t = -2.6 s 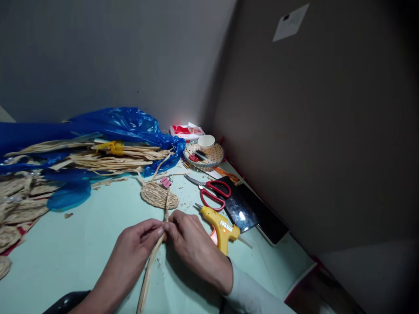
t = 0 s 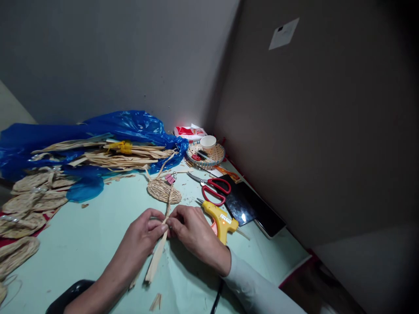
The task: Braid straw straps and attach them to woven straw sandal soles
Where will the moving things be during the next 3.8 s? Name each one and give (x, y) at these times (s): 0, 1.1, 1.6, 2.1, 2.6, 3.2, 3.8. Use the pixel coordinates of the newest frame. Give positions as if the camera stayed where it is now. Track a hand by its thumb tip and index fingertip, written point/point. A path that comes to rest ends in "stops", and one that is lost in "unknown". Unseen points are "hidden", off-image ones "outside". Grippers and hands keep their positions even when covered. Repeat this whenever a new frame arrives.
left hand: (172, 223)/(166, 222) (170, 218)/(169, 221) (172, 221)/(171, 223) (170, 222)/(165, 237) (173, 229)/(166, 251) (164, 235)/(164, 252) (163, 228)/(168, 235)
right hand: (172, 220)/(170, 232) (170, 221)/(171, 220) (175, 225)/(175, 232) (163, 234)/(166, 237) (167, 222)/(171, 244) (174, 227)/(184, 241) (174, 229)/(177, 241)

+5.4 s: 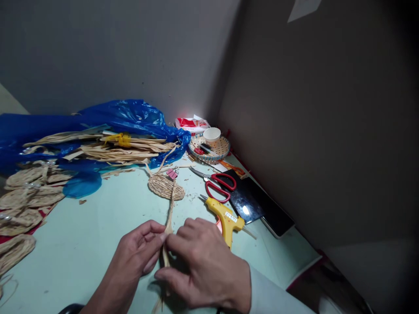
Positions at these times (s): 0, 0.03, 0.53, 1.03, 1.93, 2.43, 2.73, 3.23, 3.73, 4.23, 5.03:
left hand: (172, 233)/(166, 235) (172, 232)/(166, 234) (178, 233)/(169, 238) (172, 232)/(165, 246) (182, 226)/(180, 230) (184, 239)/(176, 237) (176, 235)/(175, 233) (174, 235)/(170, 227) (171, 233)/(165, 251) (168, 274)/(183, 253) (184, 236)/(171, 252)
right hand: (159, 262)/(170, 252) (158, 258)/(171, 247) (176, 231)/(180, 240) (178, 231)/(181, 238) (176, 229)/(179, 234) (173, 251)/(172, 255) (168, 258)/(168, 263) (168, 235)/(168, 239) (179, 235)/(184, 243) (176, 237)/(179, 242) (182, 236)/(184, 247)

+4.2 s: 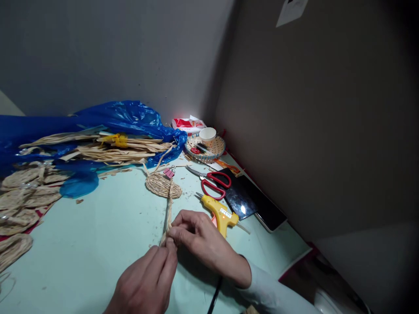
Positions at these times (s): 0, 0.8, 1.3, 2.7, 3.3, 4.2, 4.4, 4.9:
left hand: (164, 268)/(179, 247) (179, 231)/(166, 247) (173, 236)/(173, 244) unknown
right hand: (171, 232)/(174, 237) (177, 232)/(180, 242) (163, 247)/(165, 255) (174, 238)/(174, 249) (175, 234)/(176, 240) (170, 247)/(170, 246) (166, 254)/(166, 250) (171, 187)/(174, 179)

